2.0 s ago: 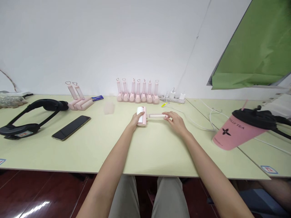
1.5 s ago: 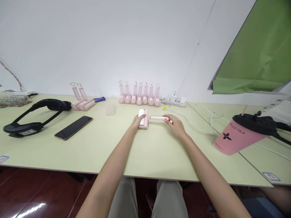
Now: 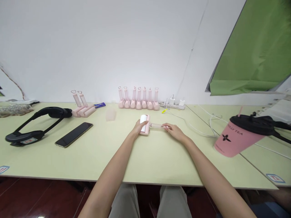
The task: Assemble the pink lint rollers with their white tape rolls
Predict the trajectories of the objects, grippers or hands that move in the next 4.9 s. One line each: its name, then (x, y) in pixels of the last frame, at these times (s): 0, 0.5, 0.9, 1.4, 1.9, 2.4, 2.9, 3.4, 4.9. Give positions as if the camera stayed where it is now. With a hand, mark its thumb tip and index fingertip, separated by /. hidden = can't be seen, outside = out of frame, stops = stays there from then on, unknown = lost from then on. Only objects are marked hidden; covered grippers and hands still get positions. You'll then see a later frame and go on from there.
pink lint roller: (146, 125) (149, 124) (149, 126) (151, 126) (152, 126) (151, 126) (157, 121) (154, 125) hidden
translucent roller cover: (111, 115) (111, 115) (111, 115) (111, 115) (111, 115) (112, 112) (152, 118) (152, 124) hidden
left hand: (148, 120)/(146, 120) (150, 120)/(148, 119) (151, 122)/(147, 120) (154, 122)/(151, 120) (151, 118)/(151, 119) (115, 114)/(109, 113) (150, 118)/(148, 113) (150, 121)/(149, 117) unknown
right hand: (165, 127)/(162, 126) (162, 130)/(164, 126) (162, 130)/(161, 126) (158, 132)/(161, 129) (159, 131)/(162, 129) (159, 130)/(161, 128) (163, 128)/(164, 125) (161, 130)/(162, 128) (154, 132)/(149, 130)

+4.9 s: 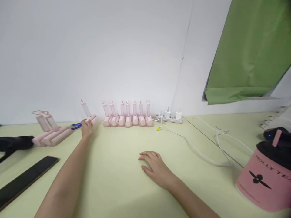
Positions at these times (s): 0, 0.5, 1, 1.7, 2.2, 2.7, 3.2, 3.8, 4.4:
pink lint roller frame: (60, 136) (54, 137) (89, 140) (149, 146) (147, 153) (148, 149) (141, 155) (146, 158) hidden
translucent roller cover: hidden hidden hidden (148, 152) (138, 162) (89, 145) (66, 168) stops
white tape roll: hidden hidden hidden hidden hidden (142, 149) (134, 154) (138, 153) (110, 145)
translucent pink handle tube: (52, 123) (52, 121) (88, 131) (160, 152) (157, 154) (157, 151) (152, 154) (156, 157) (153, 150)
right hand: (145, 166)/(139, 161) (146, 163)/(140, 161) (146, 163)/(140, 160) (162, 151)/(161, 148) (163, 151)/(160, 149) (160, 151)/(161, 147) (155, 155)/(156, 150) (157, 157)/(160, 160) (165, 154)/(155, 145)

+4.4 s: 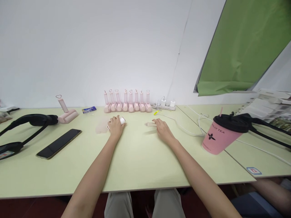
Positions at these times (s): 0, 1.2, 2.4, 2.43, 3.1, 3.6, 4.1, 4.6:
white tape roll: (120, 122) (118, 124) (118, 124) (118, 124) (118, 124) (117, 123) (146, 126) (146, 128)
translucent pink handle tube: (151, 124) (146, 135) (140, 126) (141, 127) (139, 125) (115, 120) stops
pink heart-loop handle cap: hidden (151, 135) (150, 134) (150, 133) (153, 125) (156, 125) hidden hidden
left hand: (126, 122)/(119, 116) (144, 135)/(143, 135) (138, 128)/(138, 131) (138, 129)/(138, 130) (142, 129)/(139, 123) (123, 125)/(121, 119) (148, 129)/(146, 121) (149, 132)/(147, 125)
right hand: (159, 127)/(152, 121) (150, 135)/(152, 138) (145, 136)/(151, 139) (145, 136)/(150, 138) (154, 129)/(152, 123) (154, 130)/(156, 120) (152, 124)/(151, 117) (151, 126)/(147, 122)

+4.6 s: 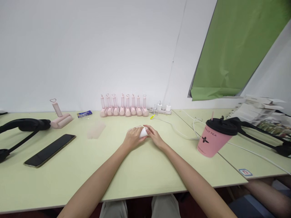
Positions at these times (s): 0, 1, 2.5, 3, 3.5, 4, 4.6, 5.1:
white tape roll: (143, 132) (143, 134) (138, 134) stops
left hand: (146, 136)/(143, 129) (144, 135)/(145, 129) (132, 136)/(131, 131) (133, 136)/(129, 126) (136, 137)/(137, 130) stops
right hand: (147, 130)/(143, 126) (146, 132)/(142, 128) (144, 139)/(144, 129) (144, 139)/(143, 130) (144, 138)/(144, 131) (143, 139)/(146, 135) stops

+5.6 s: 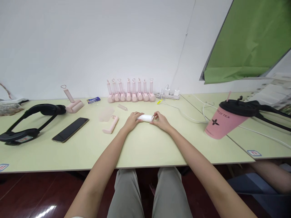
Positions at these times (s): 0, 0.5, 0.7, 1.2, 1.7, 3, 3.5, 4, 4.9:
white tape roll: (145, 118) (144, 118) (144, 118) (144, 118) (144, 118) (150, 115) (152, 116) (158, 108) (156, 109)
round pink end cap: (154, 118) (157, 119) (158, 120) (158, 120) (158, 118) (152, 111) (156, 111) (166, 108) (164, 111)
round pink end cap: hidden hidden (132, 119) (132, 119) (132, 119) (132, 119) (132, 119) (134, 111) (150, 108)
left hand: (143, 120)/(144, 114) (141, 116)/(140, 109) (133, 110)/(132, 106) (128, 109)/(128, 107) (141, 115)/(139, 108) (153, 115)/(151, 109) (148, 112)/(147, 103) (140, 113)/(139, 109) (151, 111)/(148, 103)
right hand: (150, 123)/(153, 116) (156, 121)/(155, 115) (158, 116)/(158, 112) (158, 117)/(159, 116) (157, 121)/(158, 117) (157, 112)/(153, 108) (156, 114)/(158, 108) (164, 109)/(165, 110) (163, 108)/(162, 109)

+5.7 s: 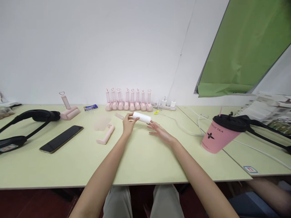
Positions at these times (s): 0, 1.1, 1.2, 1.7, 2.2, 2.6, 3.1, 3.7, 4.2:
white tape roll: (142, 117) (134, 122) stops
translucent pink handle tube: (119, 116) hidden hidden (122, 109) (149, 123) (150, 128) (152, 129) (150, 130) (151, 132)
pink heart-loop handle cap: hidden (159, 125) (157, 124) (158, 123) (158, 124) (158, 126) (158, 128) (156, 128) (157, 131)
round pink end cap: (151, 120) (142, 123) (142, 123) (142, 123) hidden hidden hidden hidden hidden
round pink end cap: (133, 115) (127, 121) stops
left hand: (138, 117)/(135, 113) (120, 114)/(123, 109) (121, 115)/(125, 111) (124, 112)/(124, 109) (153, 126)/(151, 122) (148, 131)/(146, 126) (148, 132)/(148, 129) (147, 132)/(145, 132) (148, 134)/(145, 133)
right hand: (155, 122)/(150, 120) (158, 126)/(157, 124) (158, 127)/(156, 124) (158, 125)/(157, 124) (159, 126)/(157, 125) (158, 127)/(156, 127) (158, 129)/(156, 129) (156, 130)/(155, 131) (157, 132)/(155, 133)

